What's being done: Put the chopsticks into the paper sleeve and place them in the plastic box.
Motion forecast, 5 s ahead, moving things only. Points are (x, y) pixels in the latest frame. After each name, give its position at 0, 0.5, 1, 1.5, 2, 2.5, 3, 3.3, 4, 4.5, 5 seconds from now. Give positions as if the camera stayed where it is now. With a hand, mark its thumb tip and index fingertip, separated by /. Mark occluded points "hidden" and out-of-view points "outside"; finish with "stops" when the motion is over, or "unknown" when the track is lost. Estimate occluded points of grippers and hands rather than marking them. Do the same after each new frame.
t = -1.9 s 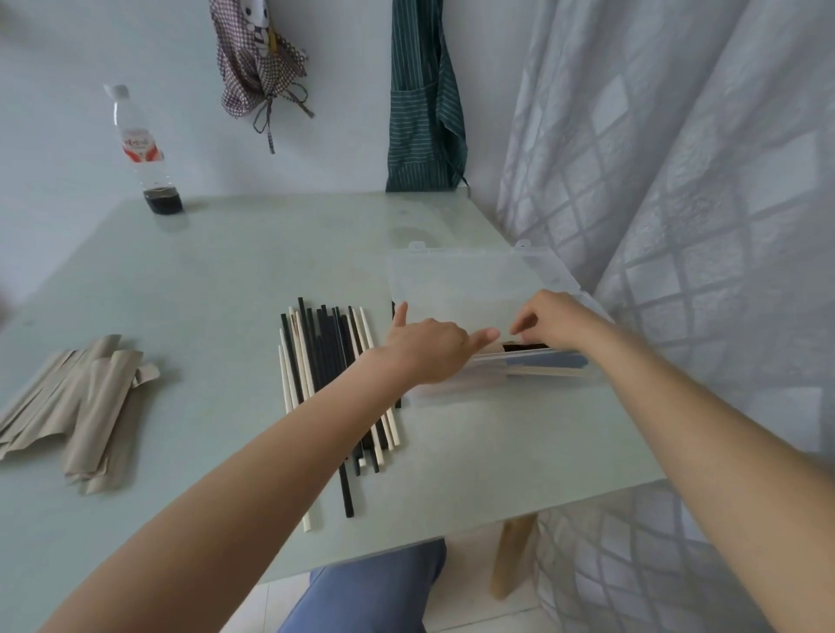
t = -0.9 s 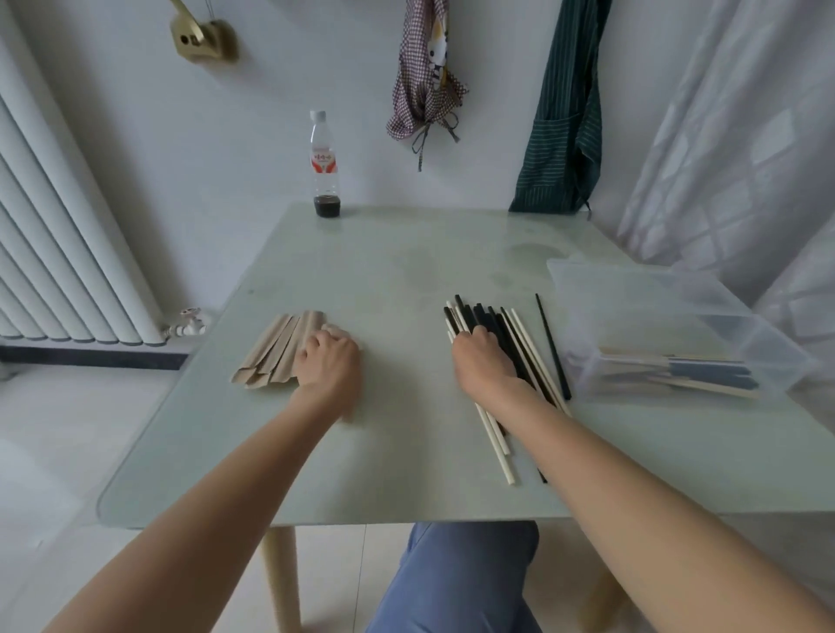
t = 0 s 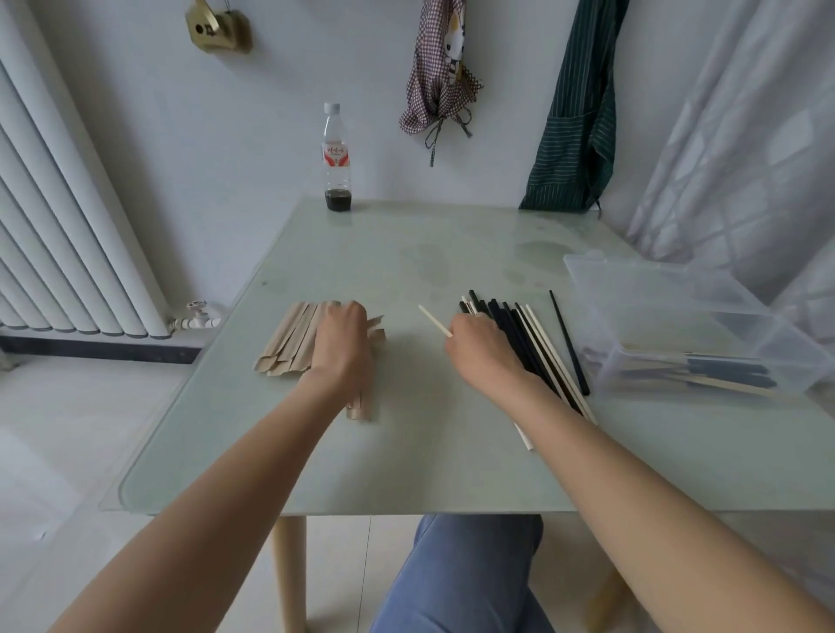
brown paper sleeve: (355, 352) (378, 314) (389, 320) (401, 321) (399, 318) (394, 317) (408, 316) (421, 317) (401, 317) (382, 315) (354, 314)
light wooden chopstick: (489, 362) (497, 334) (547, 323) (535, 319) (517, 330) (495, 327) (479, 327) (470, 328) (442, 310) (422, 306) (397, 300)
light wooden chopstick: (561, 363) hidden hidden hidden hidden hidden hidden hidden (559, 367) (535, 330) (525, 310)
left hand: (337, 331)/(352, 335) (393, 292)/(385, 299) (423, 318)/(405, 314) (442, 320)/(437, 323) (452, 314)/(441, 315) (446, 311)/(440, 309) (462, 311)/(456, 307) (470, 314)/(463, 316) (437, 307)/(439, 309) (421, 303)/(417, 310) (397, 292)/(393, 304)
right hand: (463, 333)/(457, 331) (469, 307)/(454, 315) (490, 298)/(480, 316) (472, 308)/(469, 324) (477, 318)/(474, 326) (490, 317)/(490, 331) (496, 322)/(492, 331) (498, 322)/(491, 329) (561, 349)/(549, 343) (530, 326)/(525, 327) (493, 299)/(491, 313)

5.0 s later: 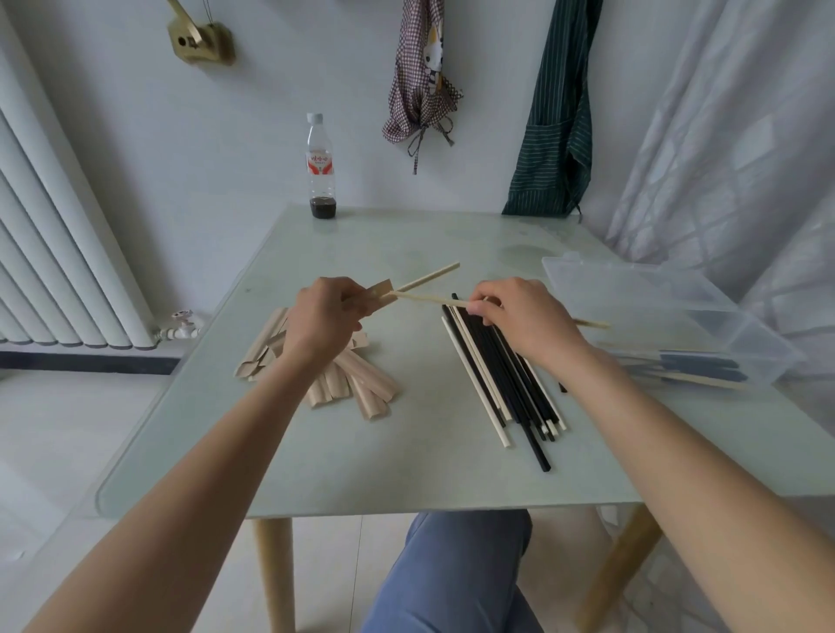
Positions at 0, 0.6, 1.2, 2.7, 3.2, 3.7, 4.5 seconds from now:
brown paper sleeve: (333, 317) (346, 318) (367, 317) (469, 306) (518, 296) (616, 321) hidden
light wooden chopstick: (374, 301) (380, 312) (402, 319) (509, 309) (560, 304) (648, 329) hidden
light wooden chopstick: (500, 309) (509, 303) (495, 303) (518, 303) (566, 298) (653, 323) hidden
left hand: (375, 294)/(372, 306) (387, 306)/(393, 315) (413, 317)/(416, 320) (516, 303)/(516, 307) (563, 294)/(560, 298) (658, 317)/(655, 322) (512, 271)/(523, 271)
right hand: (468, 300)/(467, 313) (474, 292)/(469, 309) (459, 306)/(459, 306) (565, 297)/(559, 296) (616, 294)/(609, 298) (694, 320)/(677, 322) (566, 285)/(544, 285)

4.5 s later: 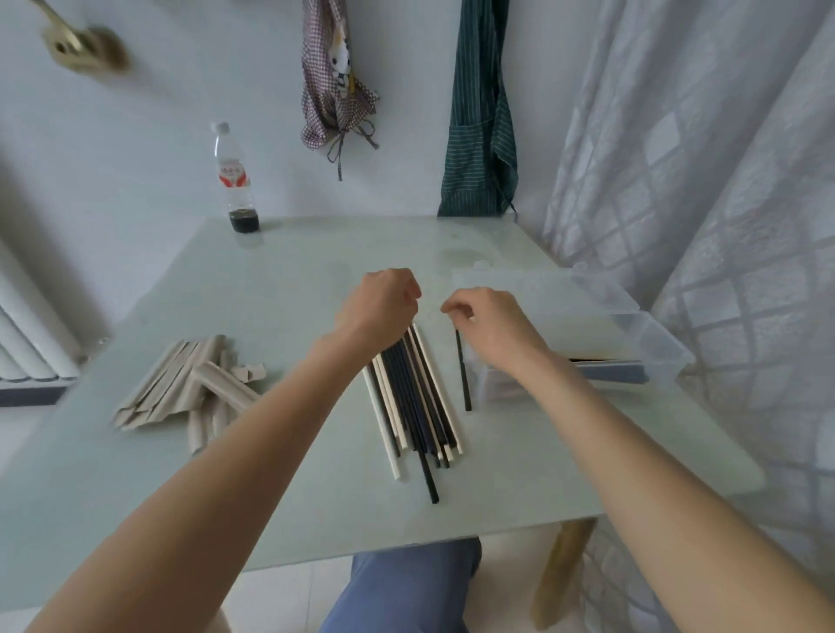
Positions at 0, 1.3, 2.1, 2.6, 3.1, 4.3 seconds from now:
brown paper sleeve: (237, 393) (248, 415) (225, 347) (226, 345) (224, 336) (217, 305)
light wooden chopstick: (378, 410) (378, 410) (370, 381) (356, 378) (377, 360) (360, 384)
left hand: (402, 294)/(418, 291) (248, 421)/(270, 408) (243, 318)/(240, 328) (208, 327)/(235, 325) (230, 322)/(237, 313) (261, 317)/(269, 311)
right hand: (457, 305)/(439, 304) (378, 388)/(388, 356) (353, 372)/(352, 374) (317, 363)/(317, 381) (333, 358)/(336, 363) (305, 351)/(306, 367)

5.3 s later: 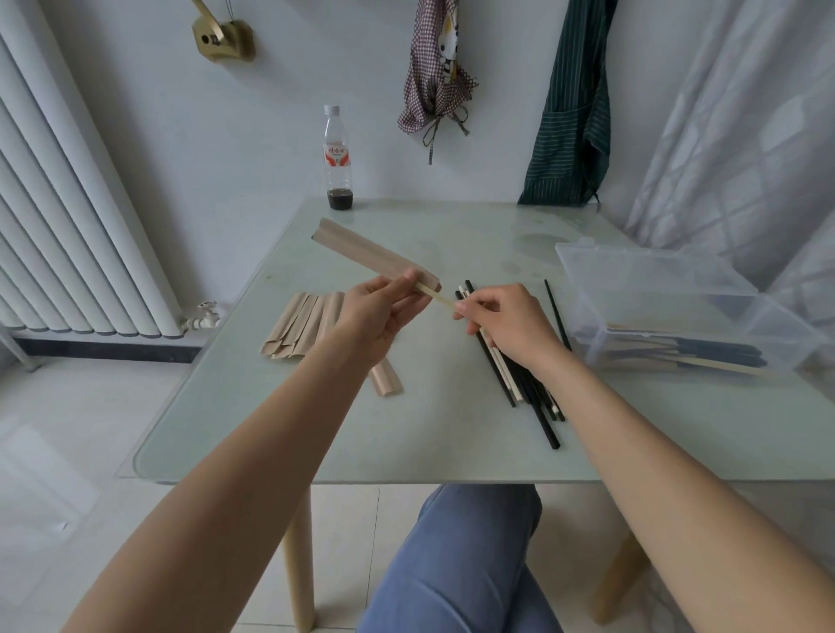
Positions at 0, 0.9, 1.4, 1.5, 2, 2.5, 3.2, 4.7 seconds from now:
brown paper sleeve: (376, 257) (366, 286) (343, 286) (341, 287) (335, 280) (339, 276) (366, 274) (351, 277)
light wooden chopstick: (450, 305) (406, 307) (385, 304) (383, 305) (376, 304) (379, 298) (407, 300) (398, 294)
light wooden chopstick: hidden (494, 345) (490, 346) (490, 347) (485, 331) (480, 327) (443, 308) (417, 292)
left hand: (415, 275)/(424, 280) (411, 296)/(415, 303) (393, 294)/(398, 301) (391, 294)/(395, 302) (390, 296)/(391, 304) (372, 290)/(387, 298) (406, 292)/(412, 294) (394, 286)/(400, 287)
right hand: (459, 299)/(456, 316) (495, 354)/(506, 353) (488, 354)/(499, 353) (482, 354)/(501, 353) (489, 327)/(474, 335) (490, 332)/(482, 334) (477, 325)/(471, 324) (494, 304)/(486, 310)

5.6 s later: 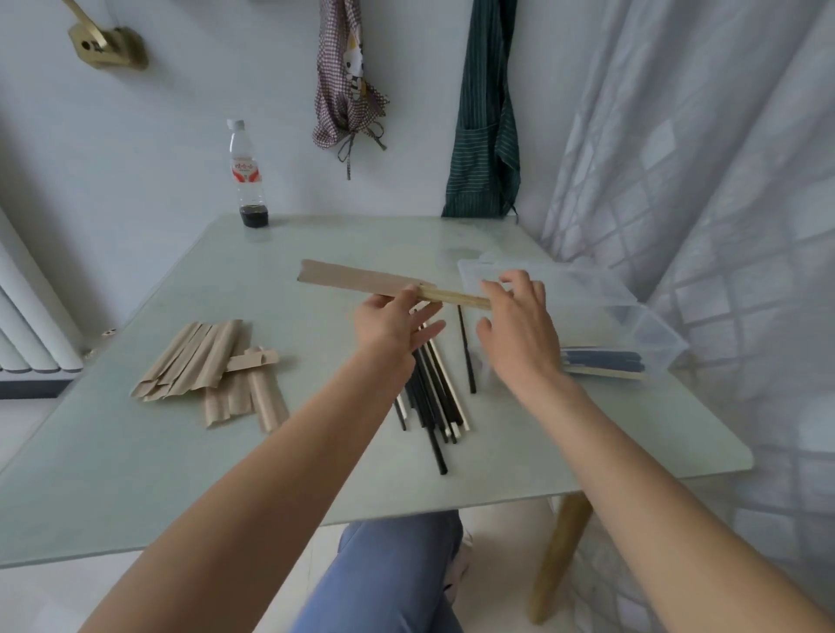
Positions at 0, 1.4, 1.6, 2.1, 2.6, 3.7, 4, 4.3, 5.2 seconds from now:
brown paper sleeve: (365, 281) (535, 342) stops
light wooden chopstick: (411, 292) (568, 338) (568, 338) hidden hidden hidden hidden hidden hidden
light wooden chopstick: (420, 290) (573, 334) (573, 334) hidden hidden hidden hidden hidden hidden
brown paper sleeve: (241, 363) (241, 363) (241, 363) (231, 363) (242, 363) (256, 371) (256, 368) (258, 370) (265, 372)
light wooden chopstick: (393, 372) (393, 372) (393, 372) (393, 372) (381, 371) (403, 286) (392, 292) (385, 296) (343, 326)
left hand: (416, 289)/(420, 291) (468, 289)/(475, 291) (378, 295)/(392, 292) (252, 373)/(267, 344) (279, 354)/(284, 342) (300, 359)/(307, 348) (306, 359)/(303, 346) (308, 355)/(306, 359) (319, 351)/(314, 359)
right hand: (488, 308)/(487, 281) (527, 295)/(507, 295) (441, 308)/(425, 310) (389, 371)/(390, 374) (374, 377)/(388, 372) (378, 305)/(365, 311) (357, 313)/(347, 318) (354, 316)/(340, 316) (344, 310)/(343, 312)

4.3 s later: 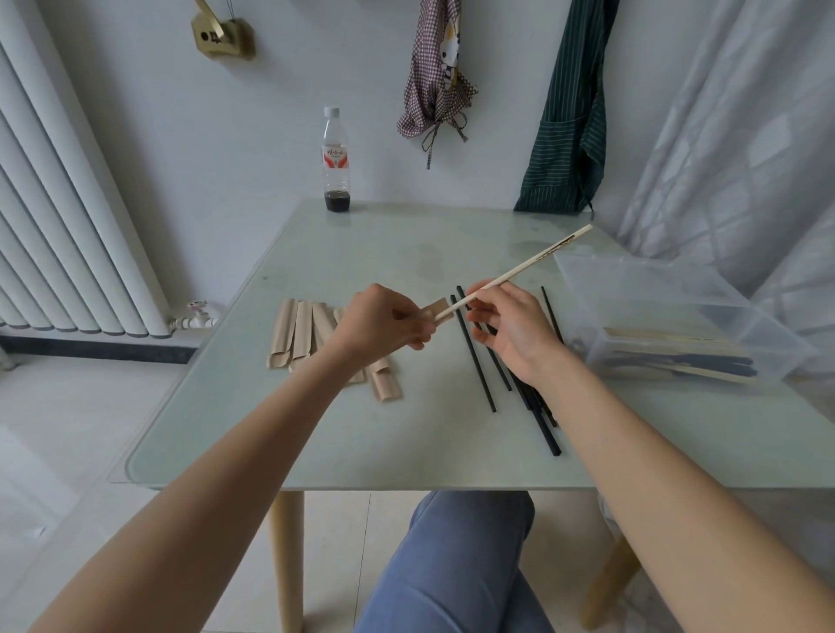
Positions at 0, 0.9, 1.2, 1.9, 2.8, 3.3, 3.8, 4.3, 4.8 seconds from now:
brown paper sleeve: (391, 337) (402, 338) (411, 343) (416, 337) (364, 323) (365, 319) (381, 323) (394, 302) (456, 291)
light wooden chopstick: (506, 277) (462, 303) (462, 313) (441, 319) (393, 302) (411, 307) (421, 323) (432, 305) (485, 299)
light wooden chopstick: hidden hidden hidden (543, 361) (503, 312) (511, 297) (497, 316) (480, 301) (497, 294)
left hand: (431, 328)/(428, 331) (446, 324)/(439, 331) (456, 326)/(448, 334) (444, 312)/(446, 329) (393, 301)/(393, 312) (395, 318)/(403, 320) (422, 322)/(422, 333) (436, 295)/(441, 310) (493, 286)/(500, 295)
right hand: (477, 293)/(468, 291) (471, 287)/(471, 289) (495, 276)/(497, 280) (524, 343)/(539, 342) (474, 300)/(472, 313) (478, 294)/(478, 292) (465, 316)/(467, 313) (485, 293)/(484, 297) (538, 290)/(533, 290)

